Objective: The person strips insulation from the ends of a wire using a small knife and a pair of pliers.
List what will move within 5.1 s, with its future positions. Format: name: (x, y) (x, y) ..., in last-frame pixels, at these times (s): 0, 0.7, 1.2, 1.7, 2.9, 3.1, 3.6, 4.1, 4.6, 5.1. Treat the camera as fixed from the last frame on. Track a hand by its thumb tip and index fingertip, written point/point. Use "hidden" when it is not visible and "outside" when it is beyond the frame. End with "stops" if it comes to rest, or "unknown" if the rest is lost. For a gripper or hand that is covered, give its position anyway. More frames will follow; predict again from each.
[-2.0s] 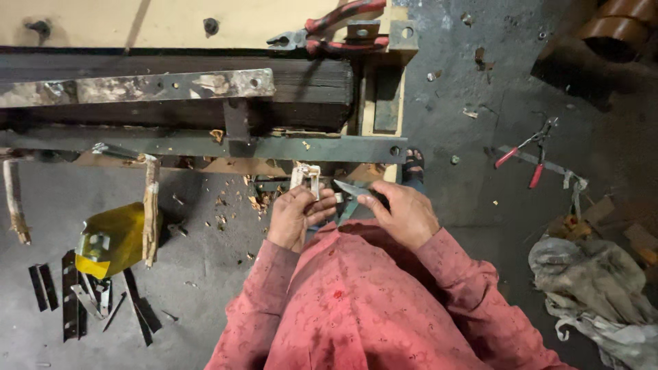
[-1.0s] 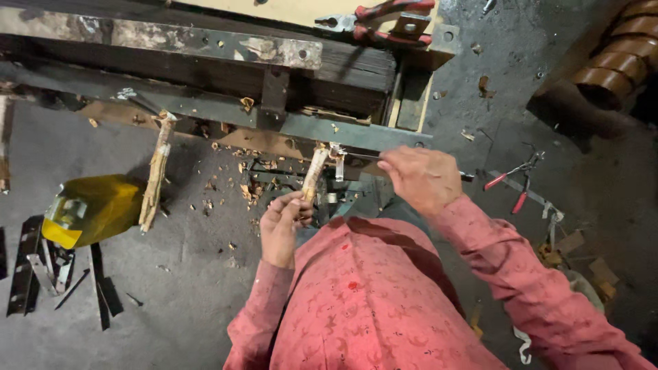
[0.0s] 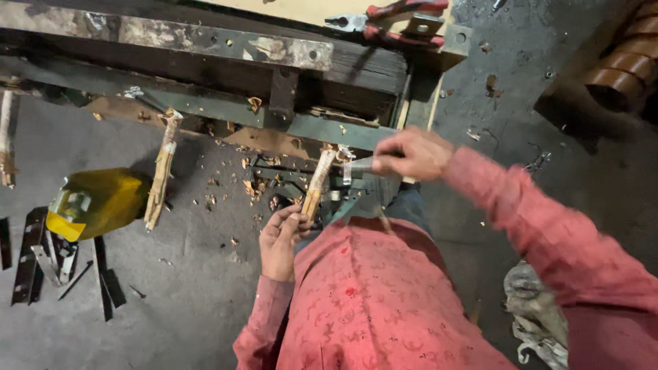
small knife with dark handle: (376, 163) (376, 158) (385, 163) (372, 181) (378, 155) (374, 160) (377, 171) (414, 206) (407, 205) (406, 208)
left hand: (293, 215)/(298, 207) (292, 218)/(296, 211) (293, 221)/(297, 214) (297, 220)/(301, 213) (310, 201)/(314, 193) (317, 179)/(321, 170) (338, 162)/(338, 170) (350, 158)/(339, 155) (328, 158)/(331, 159) (327, 160)/(333, 162)
right hand: (374, 166)/(375, 167) (377, 162)/(384, 160) (388, 164)/(395, 162) (376, 189)/(384, 185) (381, 162)/(386, 161) (375, 166)/(381, 162) (379, 173)/(379, 165) (409, 213)/(418, 212) (404, 210)/(408, 208) (402, 213)/(407, 210)

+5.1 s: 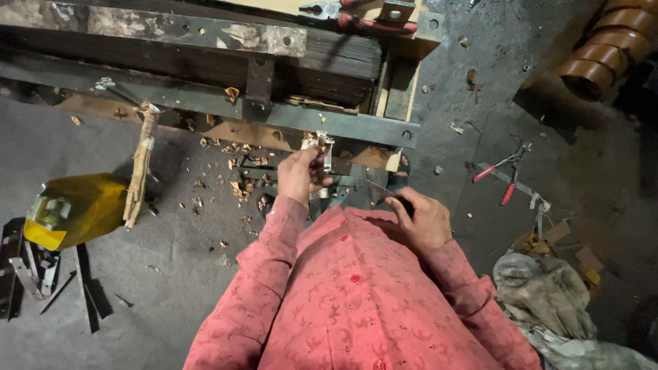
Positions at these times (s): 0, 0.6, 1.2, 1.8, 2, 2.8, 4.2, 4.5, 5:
small knife with dark handle: (393, 195) (391, 194) (391, 190) (366, 164) (343, 148) (351, 156) (340, 153) (338, 159) (340, 165)
left hand: (313, 152)/(319, 154) (318, 153)/(318, 157) (317, 150)/(322, 150) (301, 190)/(300, 188) (300, 172)/(300, 170) (256, 215)/(254, 220) (259, 214)/(257, 215) (283, 191)/(278, 187) (336, 159)/(338, 133)
right hand: (389, 201)/(395, 198) (388, 200)/(395, 198) (386, 196)/(391, 193) (370, 171)/(370, 165) (345, 150)/(350, 148) (352, 159)/(349, 162) (342, 156)/(343, 155) (340, 162)/(340, 160) (339, 169)/(337, 170)

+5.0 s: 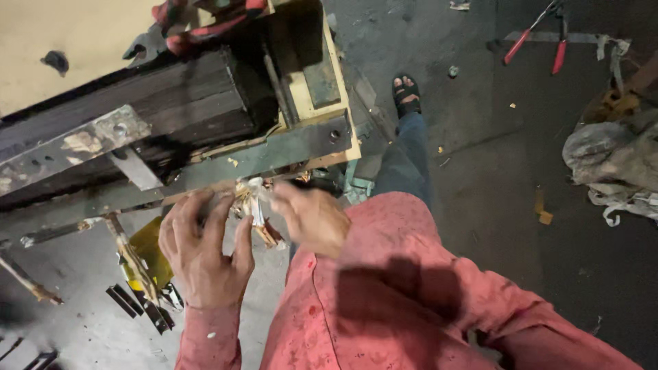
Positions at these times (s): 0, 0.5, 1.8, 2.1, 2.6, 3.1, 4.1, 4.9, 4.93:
small knife with dark handle: (280, 195) (313, 182) (327, 194) (323, 198) (330, 189) (328, 192) (321, 193) (327, 187) (326, 188)
left hand: (248, 220)/(231, 196) (249, 206)/(240, 194) (255, 225)/(240, 203) (257, 208)/(255, 209) (252, 211)/(250, 207) (249, 283)/(253, 279) (258, 181)/(260, 178) (258, 174)/(262, 172) (258, 174)/(261, 173)
right hand: (278, 203)/(280, 200) (318, 187)/(317, 174) (330, 208)/(336, 205) (321, 207)/(326, 201) (330, 200)/(334, 192) (327, 203)/(335, 196) (332, 203)/(327, 190) (328, 199)/(336, 192) (327, 199)/(335, 192)

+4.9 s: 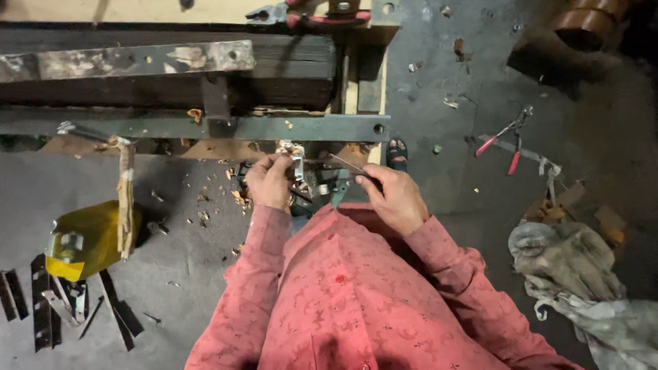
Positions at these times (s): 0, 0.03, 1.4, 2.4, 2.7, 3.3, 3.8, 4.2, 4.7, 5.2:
small knife with dark handle: (360, 171) (360, 170) (331, 146) (333, 151) (356, 145) (340, 148) (365, 126) (365, 119) (424, 98) (380, 114)
left hand: (287, 158)/(289, 158) (287, 158)/(288, 158) (302, 165)/(300, 165) (262, 188)/(260, 190) (270, 210)/(261, 199) (284, 192)/(279, 181) (286, 193)/(282, 185) (287, 202)/(283, 194) (289, 216)/(286, 209) (292, 213)/(289, 206)
right hand: (360, 179)/(364, 178) (359, 178)/(364, 177) (336, 147)/(344, 143) (336, 154)/(335, 151) (358, 148)/(368, 146) (344, 158)/(340, 140) (366, 126)/(366, 132) (368, 126)/(366, 118) (437, 110)/(433, 101) (387, 121)/(389, 119)

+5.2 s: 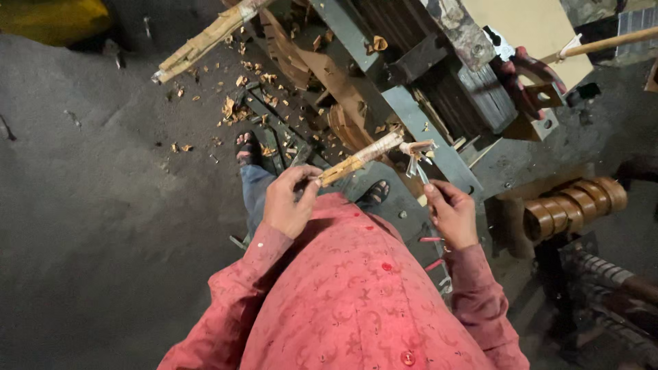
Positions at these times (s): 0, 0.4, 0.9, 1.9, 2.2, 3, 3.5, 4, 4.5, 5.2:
small knife with dark handle: (425, 180) (425, 177) (422, 170) (429, 175) (428, 175) (424, 177) (411, 167) (392, 187) (411, 185) (418, 219)
left hand: (316, 183)/(317, 175) (307, 184)/(308, 175) (301, 183)/(302, 173) (338, 174)/(339, 165) (326, 178)/(327, 169) (342, 176)/(342, 168) (343, 176)/(346, 168) (339, 170)/(342, 162) (375, 177)/(375, 154) (390, 147)/(388, 131)
right hand: (429, 189)/(424, 188) (430, 184)/(423, 187) (423, 181)/(425, 175) (429, 186)/(422, 180) (434, 187)/(423, 185) (428, 186)/(418, 182) (417, 173)/(405, 184) (400, 194)/(393, 207) (406, 198)/(410, 200) (418, 228)/(408, 231)

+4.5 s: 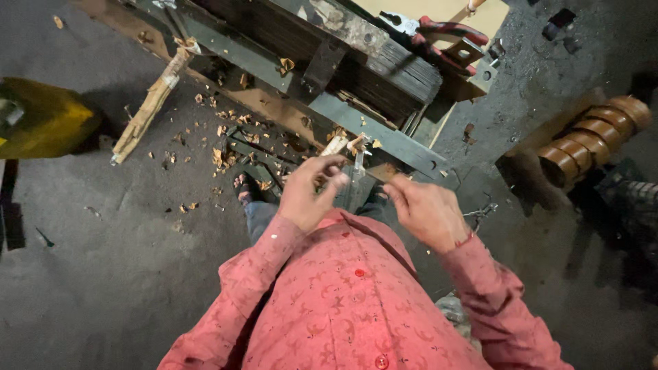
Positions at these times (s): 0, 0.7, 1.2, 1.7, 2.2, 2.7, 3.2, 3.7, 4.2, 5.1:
small knife with dark handle: (389, 176) (409, 206) (414, 204) (383, 162) (372, 161) (402, 176) (398, 179) (410, 167) (428, 162) (428, 147)
left hand: (346, 182)/(340, 159) (356, 147)/(351, 133) (377, 137)/(364, 132) (361, 133)/(364, 125) (349, 166)/(369, 123) (363, 164)/(386, 125) (374, 173)/(394, 138) (376, 170)/(381, 150) (374, 150)/(388, 127) (389, 151)/(400, 128)
right hand: (386, 190)/(394, 190) (410, 215)/(404, 220) (409, 211)/(407, 216) (355, 184)/(383, 148) (362, 169)/(374, 145) (381, 161)/(406, 145) (387, 169)/(398, 154) (387, 157)/(391, 150) (401, 164)/(407, 144) (406, 147)/(410, 143)

